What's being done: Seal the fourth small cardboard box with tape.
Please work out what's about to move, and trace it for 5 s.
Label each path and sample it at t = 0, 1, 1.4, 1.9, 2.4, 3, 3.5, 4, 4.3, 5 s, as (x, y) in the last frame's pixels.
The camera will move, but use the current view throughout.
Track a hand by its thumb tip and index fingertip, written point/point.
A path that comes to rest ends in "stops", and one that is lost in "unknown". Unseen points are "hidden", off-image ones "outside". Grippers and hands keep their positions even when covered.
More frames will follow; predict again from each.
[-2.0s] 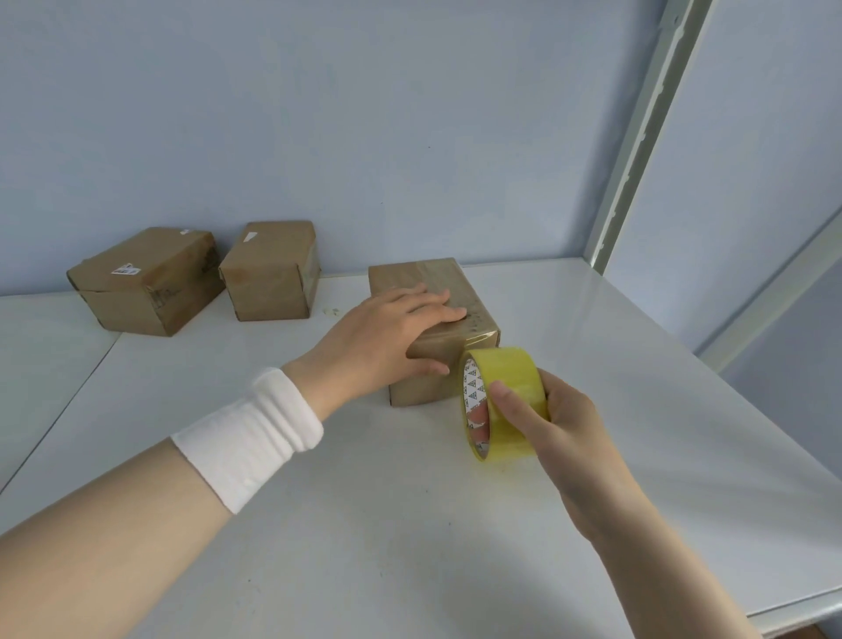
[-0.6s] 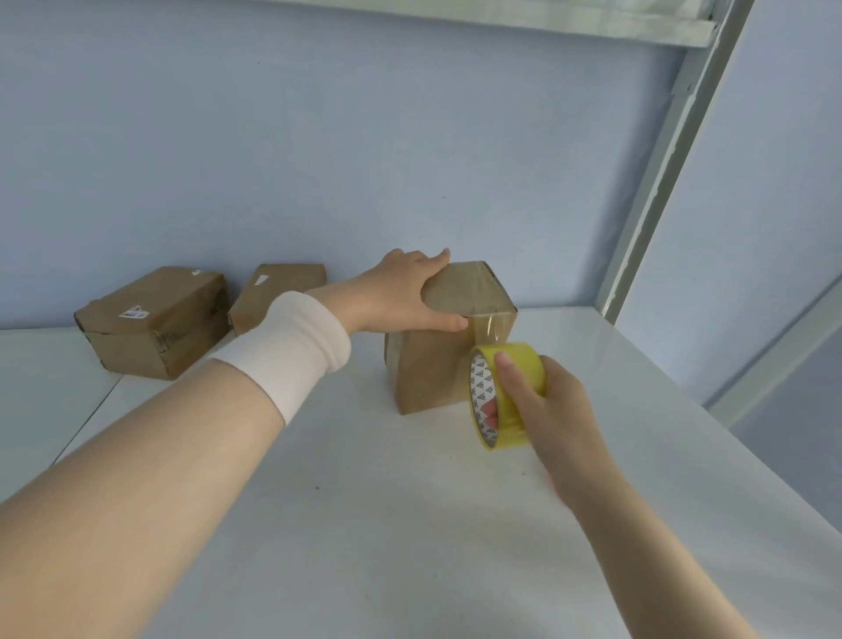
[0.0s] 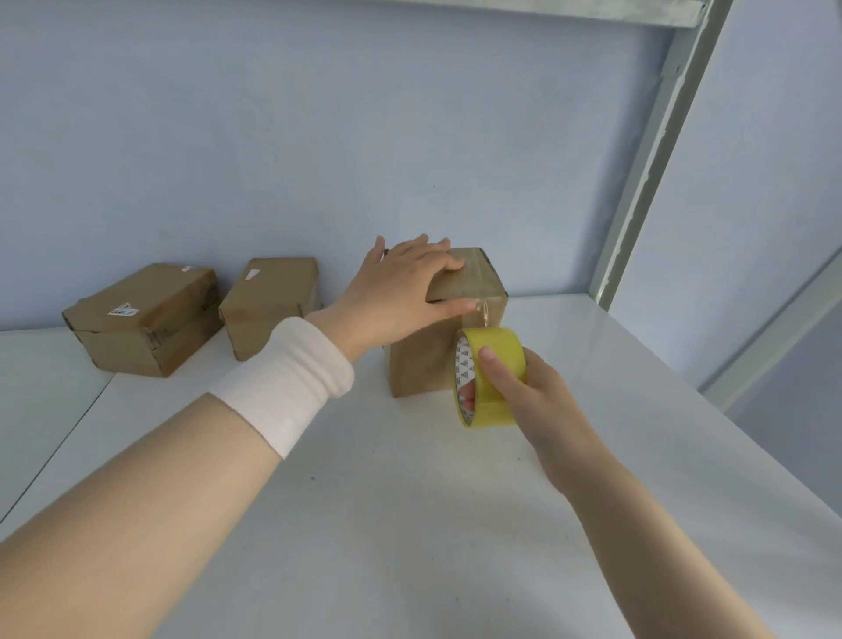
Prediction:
small brown cardboard box: (445, 323) (437, 311) (442, 315) (444, 313) (426, 319) (406, 360) (412, 376) (418, 365) (416, 315) (410, 339)
yellow tape roll: (489, 377) (471, 339) (461, 392) (470, 393) (464, 394) (468, 374) (455, 343) (476, 379) (462, 404) (448, 412)
left hand: (472, 299)/(462, 256) (467, 277)/(467, 257) (471, 280)/(466, 257) (483, 288)/(467, 243) (465, 282)/(448, 245) (446, 287)/(421, 307) (431, 259)/(415, 342) (421, 292)/(420, 279) (425, 298)/(424, 264) (402, 302)/(385, 306)
right hand: (477, 345)/(471, 360) (471, 305)/(449, 320) (459, 334)/(444, 359) (455, 376)/(449, 387) (451, 381)/(444, 386) (481, 334)/(446, 341) (459, 293)/(428, 315) (488, 393)/(468, 365) (464, 410)/(454, 393) (445, 443)/(430, 426)

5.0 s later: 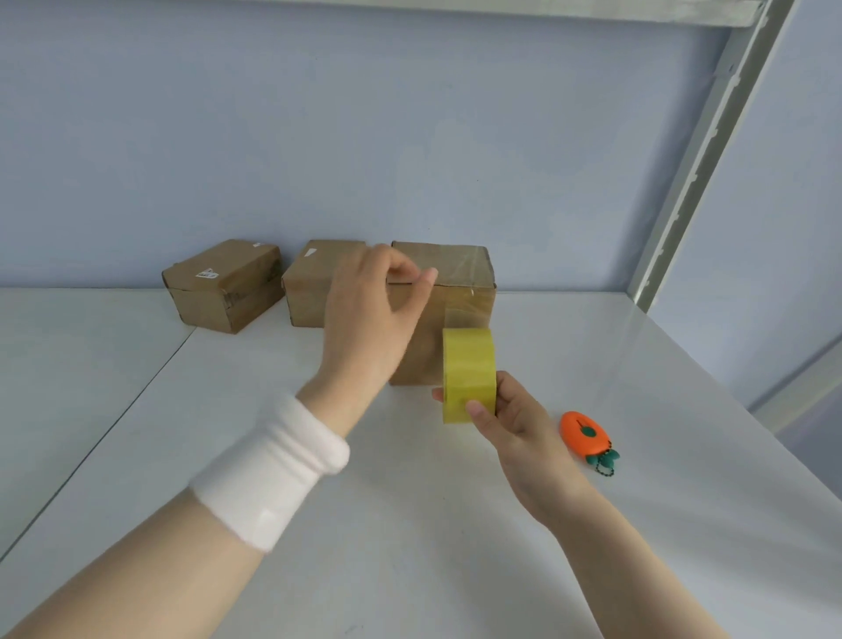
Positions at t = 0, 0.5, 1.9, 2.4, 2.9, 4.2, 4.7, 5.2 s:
small brown cardboard box: (441, 310) (440, 294) (440, 294) (440, 294) (440, 304) (447, 402) stops
yellow tape roll: (468, 374) (456, 383) (458, 379) (451, 380) (431, 384) (343, 342) (357, 339) (349, 365)
orange carrot-shaped cutter: (587, 436) hidden (469, 315) (513, 267) (486, 260) (496, 334) (526, 353) (455, 312)
left hand: (434, 272)/(420, 277) (444, 325)/(449, 328) (449, 316)/(459, 323) (452, 321)/(462, 327) (432, 324)/(445, 331) (347, 266)/(363, 276) (361, 256)/(358, 270) (361, 270)/(358, 288)
right hand: (463, 401)/(451, 384) (492, 417)/(493, 380) (462, 322)/(459, 306) (496, 279)/(496, 260) (464, 293)/(472, 256) (474, 332)/(477, 303) (517, 351)/(518, 313) (455, 315)/(444, 292)

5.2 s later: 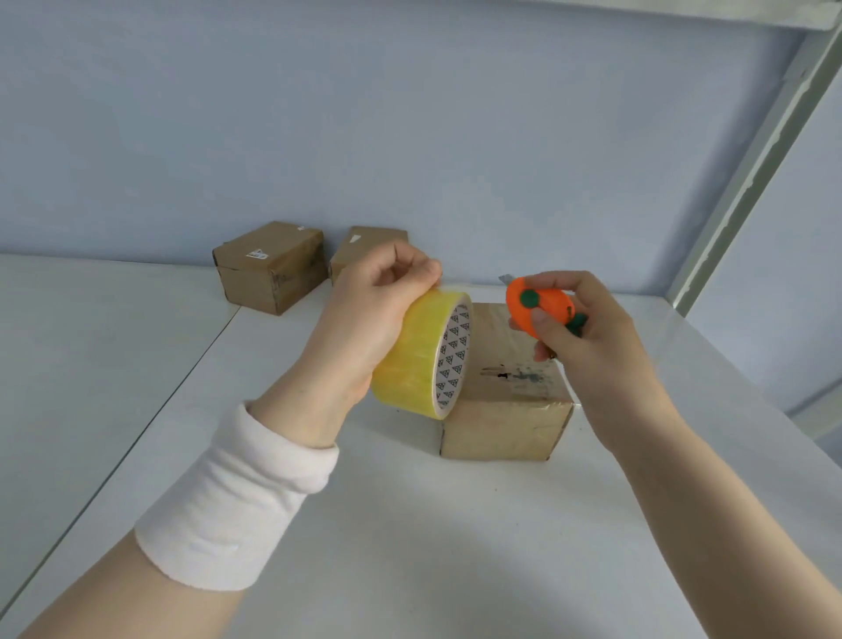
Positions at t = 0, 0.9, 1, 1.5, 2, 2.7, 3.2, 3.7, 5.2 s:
small brown cardboard box: (503, 385) (503, 385) (503, 385) (503, 385) (503, 385) (503, 385) (503, 385) (503, 385) (500, 362)
yellow tape roll: (424, 353) (456, 333) (476, 332) (521, 344) (534, 332) (504, 295) (507, 298) (509, 299) (545, 329)
orange carrot-shaped cutter: (542, 307) (514, 354) (535, 347) (615, 412) (612, 414) stops
left hand: (439, 260)/(439, 277) (473, 254)/(472, 246) (492, 244)/(494, 235) (541, 220)/(543, 215) (514, 225)/(515, 222) (476, 299)/(482, 298) (485, 299)/(489, 301) (472, 294)/(470, 300) (487, 290)/(482, 291)
right hand: (526, 310)/(522, 286) (466, 332)/(480, 369) (487, 324)/(511, 369) (607, 410)/(596, 383) (512, 358)/(505, 360) (516, 277)/(493, 302) (512, 287)/(497, 299) (510, 289)/(497, 305) (558, 324)/(546, 356)

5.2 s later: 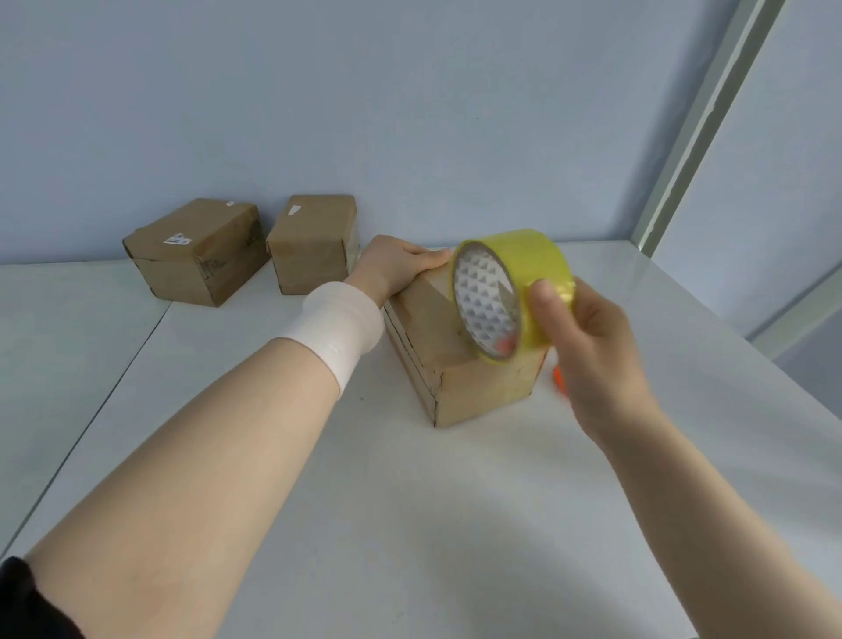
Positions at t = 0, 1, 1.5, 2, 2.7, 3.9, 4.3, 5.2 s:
small brown cardboard box: (458, 345) (470, 342) (469, 334) (435, 269) (416, 259) (430, 317) stops
yellow tape roll: (510, 294) (522, 435) (518, 430) (477, 208) (461, 284) (414, 227) (425, 241) (471, 382)
left hand: (446, 254)/(441, 255) (510, 305)/(506, 258) (498, 358)/(508, 304) (418, 195)/(420, 226) (401, 182)/(393, 205) (376, 243)/(389, 257) (374, 240)/(393, 251) (426, 339)/(429, 277)
right hand: (524, 286)/(514, 325) (509, 391)/(504, 424) (518, 383)/(507, 399) (481, 185)/(456, 205) (453, 246)/(448, 277) (415, 214)/(405, 235) (413, 252)/(411, 266) (460, 338)/(455, 363)

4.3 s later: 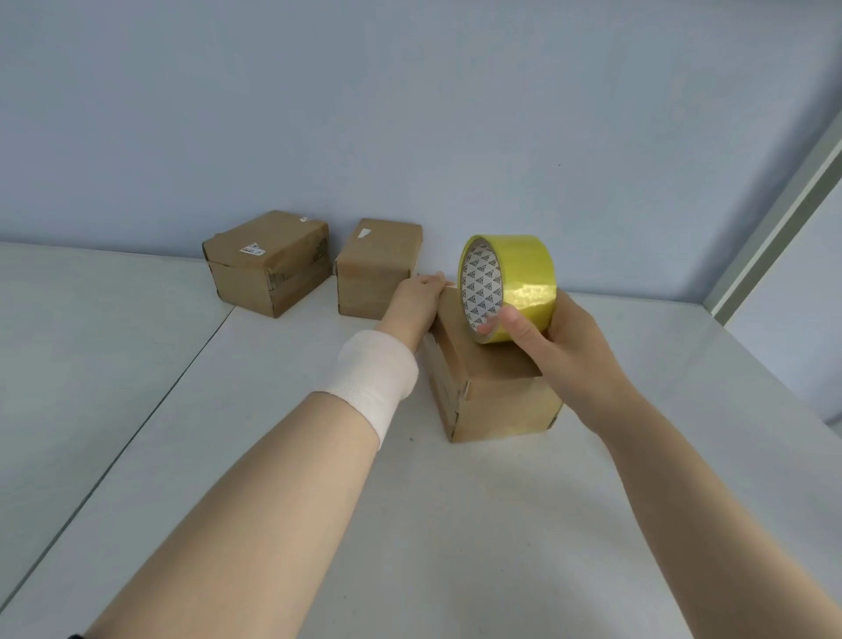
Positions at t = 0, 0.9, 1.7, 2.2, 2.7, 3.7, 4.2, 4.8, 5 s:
small brown cardboard box: (492, 366) (508, 373) (542, 381) (543, 368) (558, 370) (509, 379) (527, 380) (506, 350) (503, 347)
yellow tape roll: (507, 289) (548, 454) (598, 298) (590, 419) (584, 275) (580, 371) (583, 496) (548, 440) (556, 479)
left hand: (441, 274)/(458, 287) (490, 388)/(499, 323) (487, 270)/(503, 276) (488, 265)/(505, 269) (484, 238)/(517, 255) (456, 286)/(477, 292) (480, 258)/(477, 245) (554, 364)/(550, 292) (545, 355)/(550, 290)
right hand: (494, 299)/(486, 312) (545, 405)/(528, 426) (625, 242)/(579, 285) (584, 420)/(566, 432) (618, 236)/(563, 264) (596, 318)/(569, 364) (588, 419)/(571, 464) (545, 404)/(523, 430) (567, 414)/(536, 446)

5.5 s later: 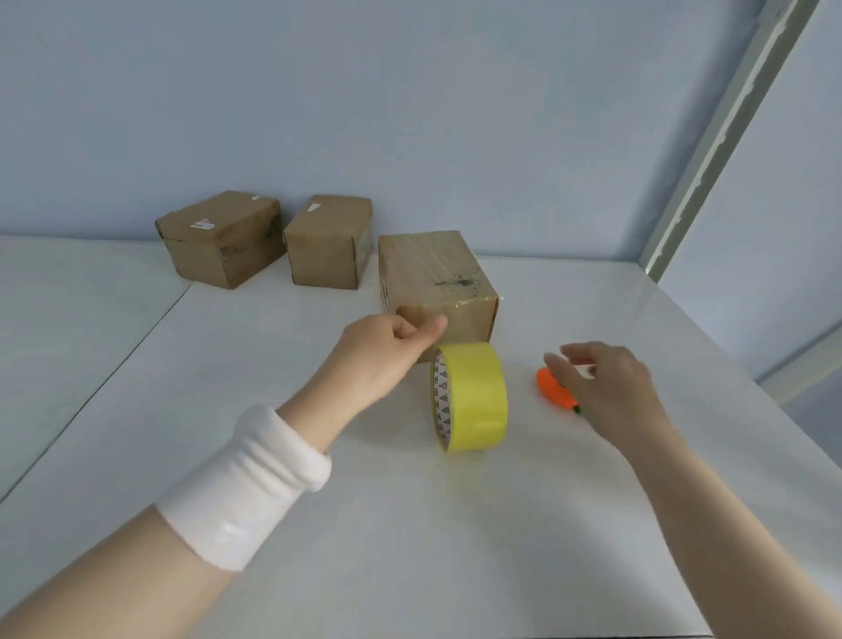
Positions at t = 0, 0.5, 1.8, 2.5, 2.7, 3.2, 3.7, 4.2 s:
yellow tape roll: (470, 395) (462, 386) (459, 389) (393, 399) (313, 391) (207, 390) (223, 386) (259, 339)
orange carrot-shaped cutter: (556, 389) (517, 309) (473, 308) (426, 286) (334, 293) (216, 292) (230, 306) hidden
left hand: (443, 317)/(416, 356) (439, 325)/(441, 335) (432, 325)/(437, 334) (383, 320)/(393, 325) (307, 311)/(317, 319) (227, 318)/(221, 311) (249, 331)/(158, 245) (403, 297)/(387, 258)
right hand: (545, 351)/(555, 354) (490, 316)/(485, 291) (456, 330)/(450, 308) (394, 278)/(409, 265) (318, 264)/(322, 271) (216, 287)/(219, 268) (231, 286)/(214, 281) (438, 246)/(429, 238)

